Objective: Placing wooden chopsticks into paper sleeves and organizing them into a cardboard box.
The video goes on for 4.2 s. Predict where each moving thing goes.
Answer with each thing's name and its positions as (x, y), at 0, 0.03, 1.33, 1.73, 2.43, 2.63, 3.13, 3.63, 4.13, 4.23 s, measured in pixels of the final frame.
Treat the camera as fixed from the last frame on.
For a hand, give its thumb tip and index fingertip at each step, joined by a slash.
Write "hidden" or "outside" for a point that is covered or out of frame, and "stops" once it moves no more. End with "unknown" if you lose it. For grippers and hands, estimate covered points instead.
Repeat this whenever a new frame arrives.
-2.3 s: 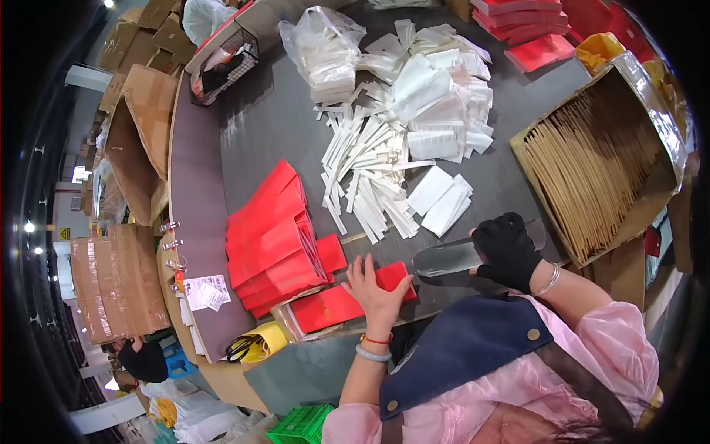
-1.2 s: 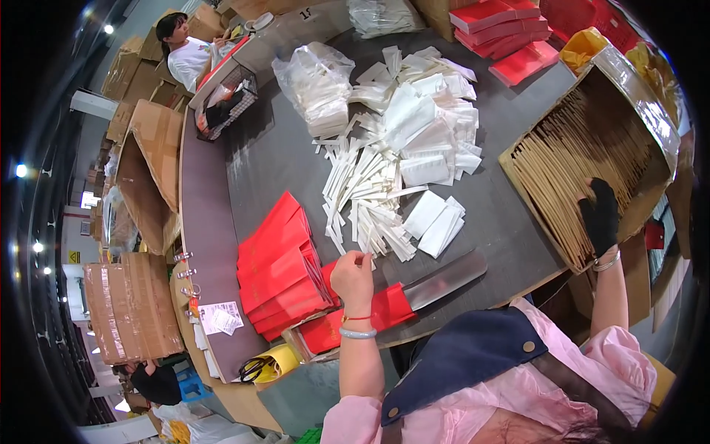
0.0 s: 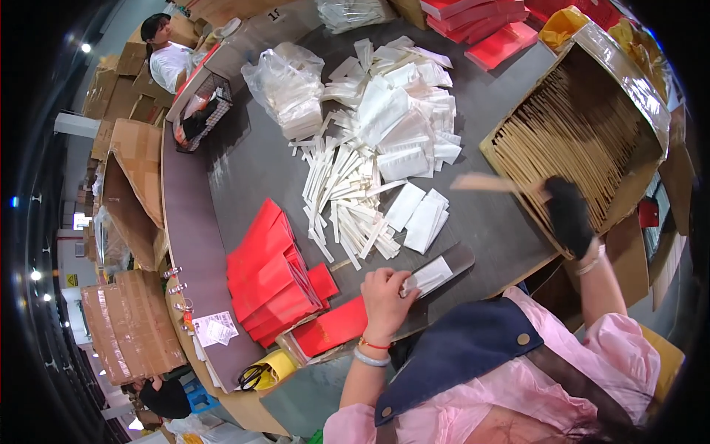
metal guide scoop: (435, 274) (435, 274) (459, 251) (454, 263) (438, 269) stops
red paper sleeve: (342, 323) (342, 323) (253, 243) stops
red paper sleeve: hidden hidden (361, 314) (339, 323) (337, 324) (337, 324) (337, 324) (342, 320) (349, 321) (352, 316)
pair of wooden chopsticks: (505, 185) (492, 209) hidden hidden hidden hidden hidden hidden hidden hidden
pair of wooden chopsticks: hidden hidden hidden hidden hidden hidden hidden (448, 247) (439, 264) (428, 272)
folded white napkin: (404, 206) (404, 206) (404, 206) (404, 206) (404, 206) (407, 203) (412, 208) (431, 273) (430, 272) hidden
left hand: (414, 292)/(406, 276) (413, 294)/(403, 274) (358, 290)/(336, 273) (403, 294)/(361, 277) (381, 243)/(375, 244) (402, 223)/(390, 219) (400, 221)/(392, 220) (414, 292)/(402, 275) (417, 300)/(402, 272) (418, 296)/(404, 267)
right hand: (560, 189)/(555, 181) (534, 209)/(529, 201) (460, 272)/(457, 238) (456, 283)/(447, 251) (551, 191)/(557, 170) (591, 178)/(597, 165) (590, 179)/(594, 167) (497, 238)/(486, 229) (462, 248)/(464, 243) (438, 277)/(435, 266)

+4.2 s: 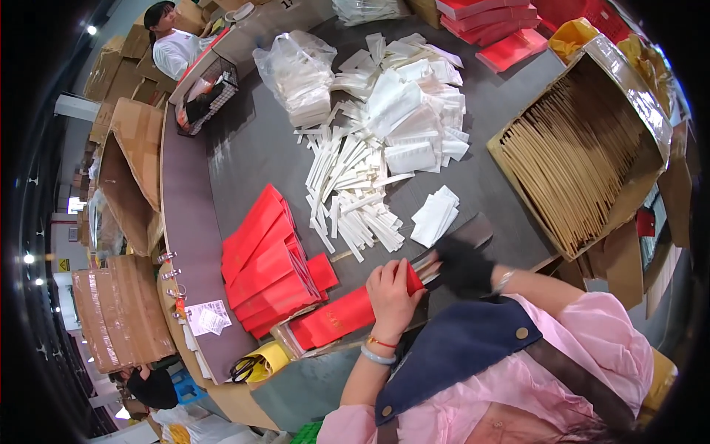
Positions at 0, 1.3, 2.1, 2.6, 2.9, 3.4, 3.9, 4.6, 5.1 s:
metal guide scoop: (466, 239) (455, 263) (441, 268) (441, 268) (441, 268) (441, 268) (441, 268) (441, 268) (453, 249)
red paper sleeve: (349, 311) (247, 218) stops
red paper sleeve: hidden (336, 318) (334, 320) (334, 320) (334, 320) (340, 319) (341, 316) (358, 306) (267, 292)
pair of wooden chopsticks: hidden hidden hidden hidden hidden (586, 141) (434, 266) hidden hidden
folded white napkin: hidden hidden hidden (427, 207) (430, 232) (431, 270) (431, 273) (429, 269) hidden
left hand: (416, 293)/(403, 263) (399, 292)/(359, 275) (359, 218)/(354, 218) (415, 224)/(407, 213) (422, 250)/(412, 244) (412, 292)/(404, 273) (403, 306)/(390, 277) (408, 294)/(412, 272) (373, 293)/(354, 276)
right hand: (436, 274)/(434, 262) (460, 283)/(455, 250) (438, 219)/(440, 190) (582, 187)/(589, 175) (579, 186)/(583, 184) (594, 175)/(597, 171) (470, 256)/(463, 248) (436, 281)/(427, 252) (442, 272)/(440, 237)

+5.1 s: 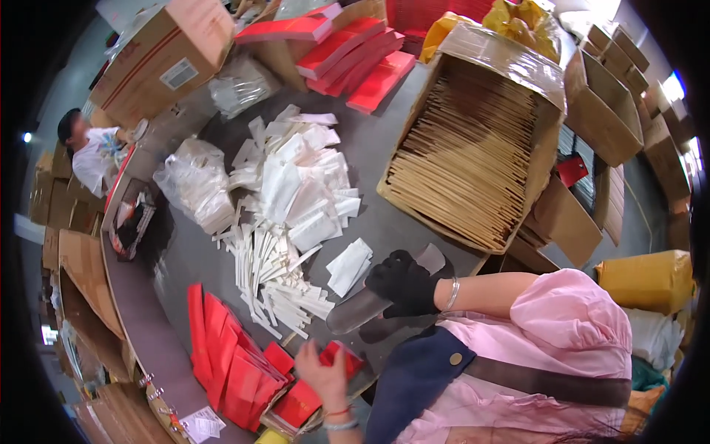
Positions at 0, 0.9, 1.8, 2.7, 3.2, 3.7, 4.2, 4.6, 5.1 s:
metal guide scoop: (379, 296) (374, 315) (374, 315) (374, 315) (374, 315) (374, 315) (375, 299) (385, 310) (379, 316)
red paper sleeve: (307, 394) (307, 394) (307, 394) (310, 385) (313, 382) (317, 377) (230, 365) stops
red paper sleeve: hidden hidden hidden hidden hidden hidden (325, 372) (311, 385) (310, 387)
pair of wooden chopsticks: hidden hidden hidden (420, 222) (385, 307) hidden hidden hidden hidden
folded white napkin: hidden hidden (358, 260) (380, 317) (380, 322) hidden hidden hidden hidden
left hand: (335, 353)/(311, 344) (326, 323)/(300, 318) (351, 281)/(341, 276) (367, 333)/(361, 324) (371, 356)/(345, 334) (373, 337)/(358, 316) (310, 354)/(288, 345) (357, 343)/(317, 340) (314, 310)/(309, 317)
right hand: (387, 315)/(372, 285) (378, 334)/(354, 310) (499, 175)/(498, 163) (415, 254)/(409, 249) (416, 285)/(404, 283) (380, 335)/(363, 319) (402, 301)/(387, 272) (402, 324)/(383, 297) (404, 278)/(391, 255)

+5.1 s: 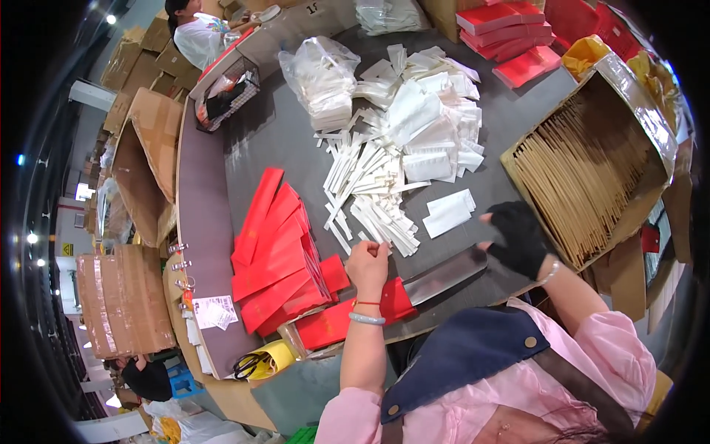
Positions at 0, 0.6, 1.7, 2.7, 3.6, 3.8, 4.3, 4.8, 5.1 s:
metal guide scoop: (439, 279) (439, 279) (439, 279) (470, 253) (442, 275) stops
red paper sleeve: (341, 320) (341, 320) (358, 312) (274, 268) (274, 268) (274, 268) (274, 268) hidden hidden
folded white napkin: (447, 219) (449, 215) (441, 280) hidden hidden hidden hidden hidden hidden
folded white napkin: (450, 201) (450, 201) (450, 201) (450, 201) (448, 217) (450, 229) (444, 230) (439, 232) (439, 235)
thin white toothpick packet: hidden hidden hidden hidden (368, 237) (369, 234) (374, 236) (435, 229) (430, 234)
left hand: (384, 245)/(374, 249) (432, 230)/(428, 220) (430, 297)/(419, 267) (371, 284)/(349, 266) (378, 240)/(367, 242) (374, 242)/(366, 242) (380, 244)/(374, 246) (430, 243)/(422, 237) (431, 251)/(420, 246)
right hand: (488, 248)/(488, 221) (594, 199)/(598, 187) (461, 269)/(459, 264) (482, 271)/(482, 234) (463, 228)/(458, 206) (481, 235)/(476, 211) (593, 205)/(598, 193) (586, 202)/(588, 194) (604, 189)/(608, 179)

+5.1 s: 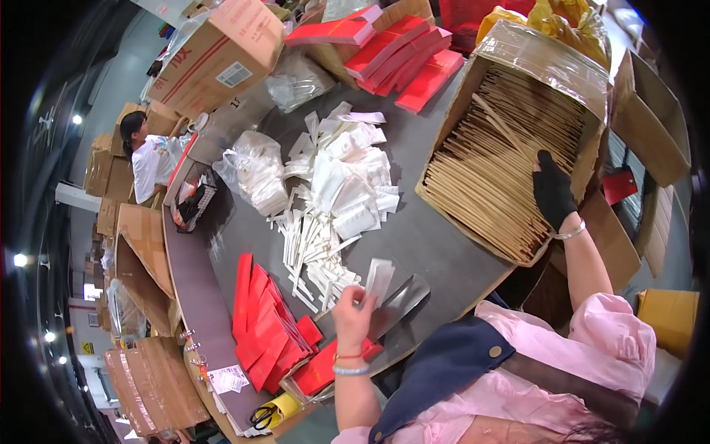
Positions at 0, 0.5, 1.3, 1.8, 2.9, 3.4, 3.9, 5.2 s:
metal guide scoop: (395, 309) (395, 309) (395, 309) (403, 294) (367, 319) stops
red paper sleeve: (325, 366) (327, 364) (336, 360) (256, 341) stops
red paper sleeve: hidden hidden hidden (273, 364) (273, 364) (273, 364) (273, 364) (310, 366)
pair of wooden chopsticks: (506, 130) (398, 272) hidden hidden hidden hidden hidden hidden
folded white napkin: (378, 282) (392, 315) hidden hidden hidden hidden hidden hidden
folded white napkin: hidden hidden hidden hidden hidden hidden (353, 201) (392, 307)
bunch of white napkins: (331, 183) (331, 183) (331, 183) (331, 183) (344, 185) (379, 259) (382, 251) (382, 251)
left hand: (376, 297)/(366, 295) (377, 338)/(358, 323) (389, 332)/(376, 308) (321, 340)/(308, 331) (333, 306)/(327, 305) (343, 281)/(339, 280) (366, 225)/(365, 224) (386, 320)/(386, 320)
right hand: (532, 170)/(533, 157) (431, 275)/(426, 272) (393, 331)/(386, 312) (419, 307)/(410, 277) (373, 228)/(361, 206) (405, 269)/(390, 246) (529, 189)/(532, 171) (434, 263)/(421, 258)

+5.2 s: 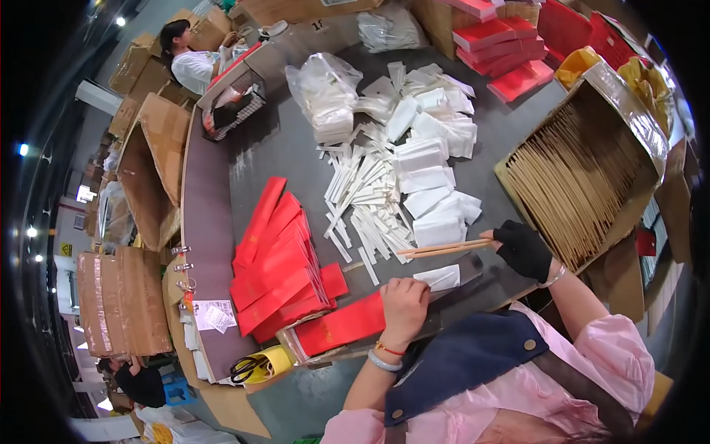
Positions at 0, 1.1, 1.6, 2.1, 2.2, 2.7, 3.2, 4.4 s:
metal guide scoop: (453, 274) (453, 274) (462, 259) (461, 275) (458, 280) (439, 288) stops
red paper sleeve: (353, 322) (358, 322) (287, 295) (273, 272) stops
red paper sleeve: hidden hidden (368, 318) (350, 328) (347, 329) (336, 333) (336, 333) (344, 330)
pair of wooden chopsticks: (448, 248) (440, 281) hidden hidden hidden hidden hidden hidden
folded white napkin: hidden hidden hidden hidden hidden (434, 239) (427, 242) (439, 285)
left hand: (427, 292)/(426, 291) (425, 307)/(417, 277) (347, 292)/(350, 282) unknown
right hand: (496, 245)/(487, 237) (459, 275)/(457, 266) (469, 283)/(468, 249) (469, 292)/(465, 258) (460, 301)/(454, 269) (543, 214)/(549, 193) (584, 206)/(586, 198) (480, 270)/(472, 263)

